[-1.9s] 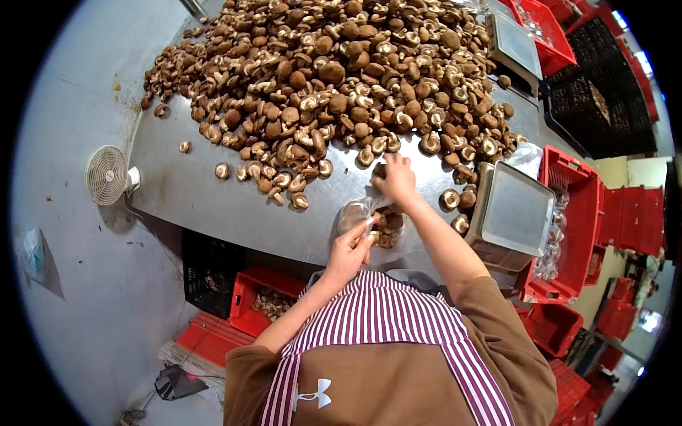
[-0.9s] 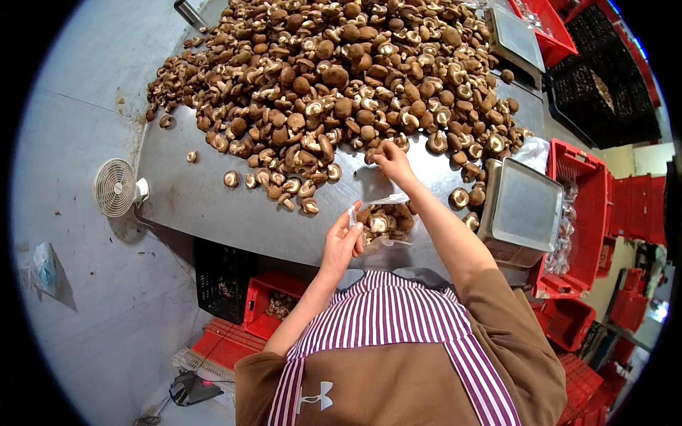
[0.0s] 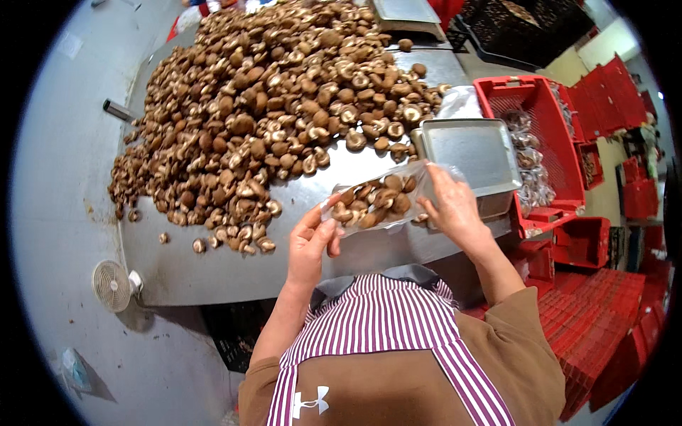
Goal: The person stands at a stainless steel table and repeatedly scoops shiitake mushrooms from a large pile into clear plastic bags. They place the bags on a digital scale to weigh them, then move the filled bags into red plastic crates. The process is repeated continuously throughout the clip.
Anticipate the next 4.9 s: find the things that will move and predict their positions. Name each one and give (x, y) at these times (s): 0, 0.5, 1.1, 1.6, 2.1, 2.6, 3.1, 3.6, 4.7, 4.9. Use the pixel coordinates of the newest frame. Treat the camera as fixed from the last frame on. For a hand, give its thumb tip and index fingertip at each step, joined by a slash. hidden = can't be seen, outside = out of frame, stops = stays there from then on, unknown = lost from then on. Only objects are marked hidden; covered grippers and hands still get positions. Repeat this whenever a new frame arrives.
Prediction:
clear plastic bag: (375, 200) (472, 158) (467, 158) (466, 160) (472, 159) (472, 159) (472, 159) (472, 159) (493, 153) (496, 156)
large shiitake mushroom: hidden hidden hidden (418, 176) (391, 179) (422, 200) (470, 213) (482, 164) (485, 151) hidden
left hand: (331, 219)/(335, 197) (438, 155)/(438, 140) (441, 157)/(427, 139) (412, 178)/(402, 164) (390, 187)/(388, 170) (409, 200)/(430, 198) (464, 213)/(459, 207) (483, 178)/(482, 152) (469, 127)/(468, 133) (472, 127)/(473, 132)
right hand: (424, 200)/(431, 163) (494, 168)/(507, 145) (476, 161)/(477, 139) (476, 165)/(477, 151) (530, 174)/(531, 163) (533, 170)/(530, 164) (491, 213)/(492, 205) (495, 259)/(498, 260) (525, 140)/(517, 143) (513, 142)/(502, 144)

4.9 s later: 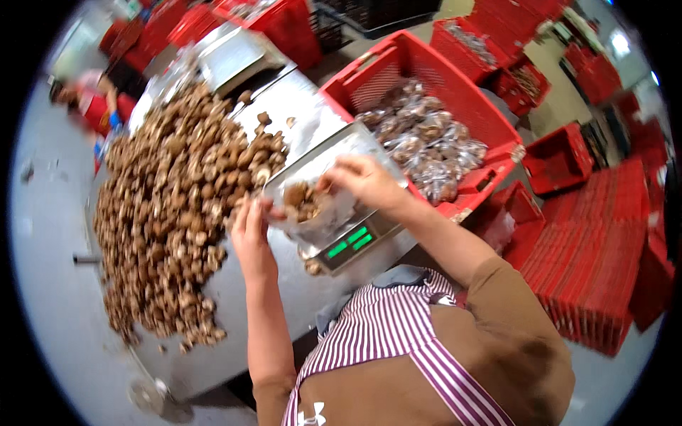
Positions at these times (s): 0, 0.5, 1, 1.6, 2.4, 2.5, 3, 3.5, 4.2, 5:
clear plastic bag: (311, 207) (313, 209) (305, 210) (309, 199) (432, 180) (426, 176) hidden hidden hidden hidden
clear plastic bag: hidden hidden hidden hidden hidden hidden (309, 143) (310, 137) (245, 199) (241, 273)
left hand: (257, 205)/(270, 202) (284, 209)/(282, 202) (271, 200)/(277, 203) (269, 184)/(272, 175) (316, 224)/(316, 212) (301, 229)/(303, 219) (291, 221)/(293, 214) (298, 215)/(301, 209) (266, 215)/(271, 202) (238, 278)/(244, 270)
right hand: (330, 174)/(322, 181) (319, 194)/(319, 190) (306, 184)/(299, 192) (331, 218)/(330, 203) (427, 165)/(427, 159) (419, 158)/(422, 151) (312, 125)/(309, 119) (316, 124)/(312, 120) (276, 202)/(277, 197) (256, 279)/(265, 271)

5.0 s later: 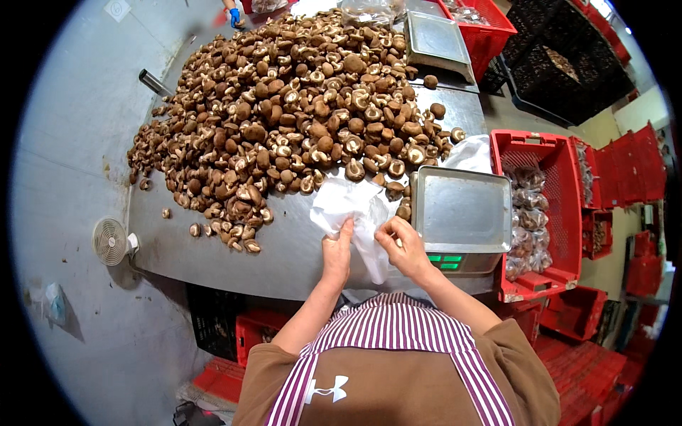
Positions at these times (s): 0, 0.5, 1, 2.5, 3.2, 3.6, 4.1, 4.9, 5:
clear plastic bag: (352, 218) (353, 217) (347, 242) (315, 238) (320, 232) (317, 240) (316, 241) (319, 251) (321, 246)
left hand: (349, 221)/(354, 218) (353, 228)/(354, 220) (350, 245)/(348, 245) (292, 232)/(290, 238) (305, 239)/(304, 242) (309, 254)/(303, 247) (304, 249)/(301, 250) (311, 239)/(309, 219) (309, 236)/(309, 227)
right hand: (376, 237)/(384, 235) (361, 236)/(362, 237) (346, 237)/(347, 237) (307, 240)/(316, 237) (311, 242)/(310, 241) (308, 247)/(306, 244) (314, 242)/(318, 247) (312, 237)/(311, 230) (319, 236)/(319, 228)

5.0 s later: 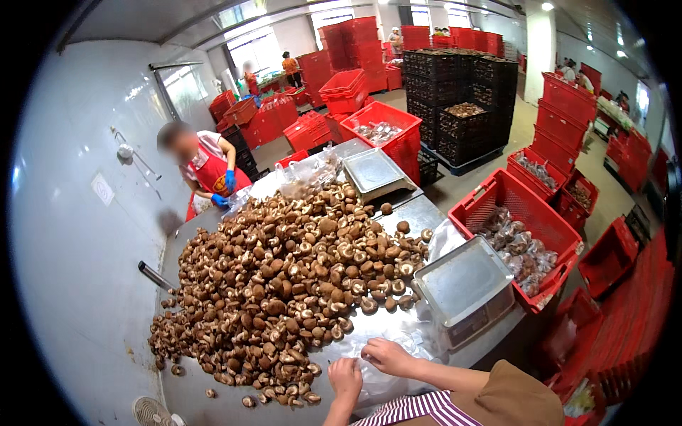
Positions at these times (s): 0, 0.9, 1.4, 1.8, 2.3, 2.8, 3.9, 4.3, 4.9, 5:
clear plastic bag: (373, 367) (362, 362) (373, 381) (356, 400) (305, 386) (319, 367) (349, 366) (388, 329) (468, 283) (468, 280)
left hand: (359, 365)/(356, 359) (324, 381)/(323, 378) (334, 393)/(341, 394) (326, 424)/(328, 415) (255, 385)/(267, 383) (281, 366)/(293, 368) (313, 375)/(321, 373) (345, 342)/(353, 339) (436, 288)/(437, 284) (441, 289)/(438, 285)
right hand: (368, 359)/(365, 353) (407, 346)/(398, 338) (395, 343)/(399, 350) (373, 364)/(369, 369) (322, 348)/(314, 364) (329, 334)/(332, 342) (386, 331)/(376, 329) (437, 287)/(428, 284) (499, 258)/(497, 251) (497, 263)/(497, 251)

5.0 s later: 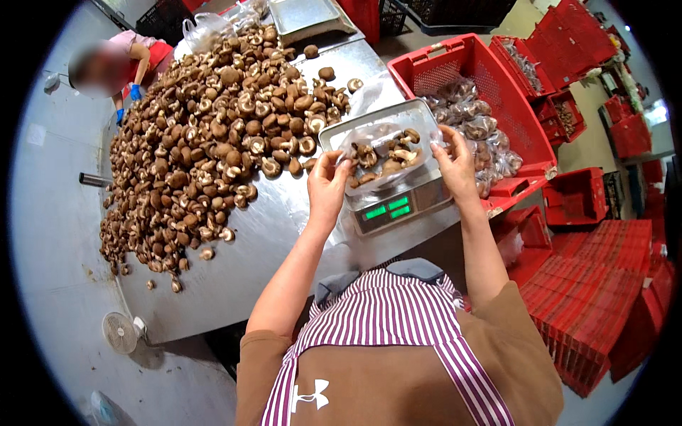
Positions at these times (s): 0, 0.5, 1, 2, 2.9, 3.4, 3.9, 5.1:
left hand: (345, 161)/(343, 155) (351, 165)/(335, 155) (341, 167)/(335, 166) (250, 183)/(248, 177) (318, 160)/(297, 154) (351, 145)/(355, 150) (385, 148)/(387, 153) (370, 135)/(365, 121)
right hand: (434, 144)/(439, 128) (434, 150)/(449, 127) (431, 133)/(436, 135) (431, 141)/(430, 133) (446, 143)/(457, 130) (429, 131)/(426, 140) (400, 142)/(392, 143) (392, 176)/(394, 151)

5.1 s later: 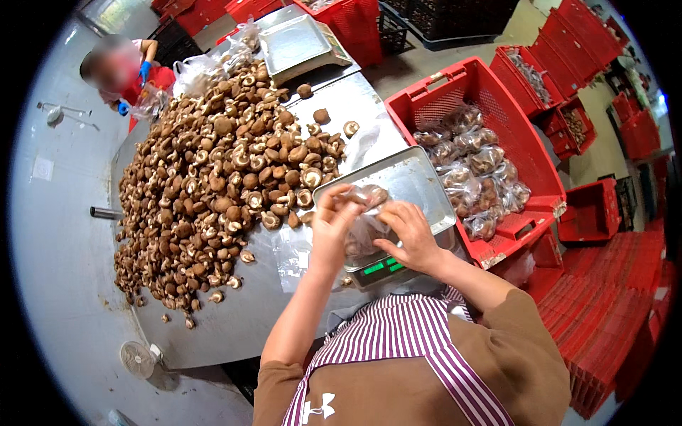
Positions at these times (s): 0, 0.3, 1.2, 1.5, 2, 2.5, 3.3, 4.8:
clear plastic bag: (364, 222) (400, 195) (445, 165) hidden hidden hidden hidden hidden
clear plastic bag: (294, 258) (294, 258) (308, 257) (300, 268) (279, 289) (275, 301) (268, 294) (257, 300)
left hand: (354, 210)/(350, 192) (422, 262)/(428, 223) (289, 272)/(279, 273) (275, 290)/(277, 294) (278, 315)/(281, 317) (274, 318)/(272, 319) (245, 307)/(243, 308) (236, 321)/(237, 313)
right hand: (382, 244)/(382, 220) (417, 183)/(411, 173) (452, 141)/(445, 138) (337, 268)/(331, 263) (293, 267)/(303, 255) (282, 272)/(288, 271) (285, 261)/(289, 265) (266, 270)/(261, 274)

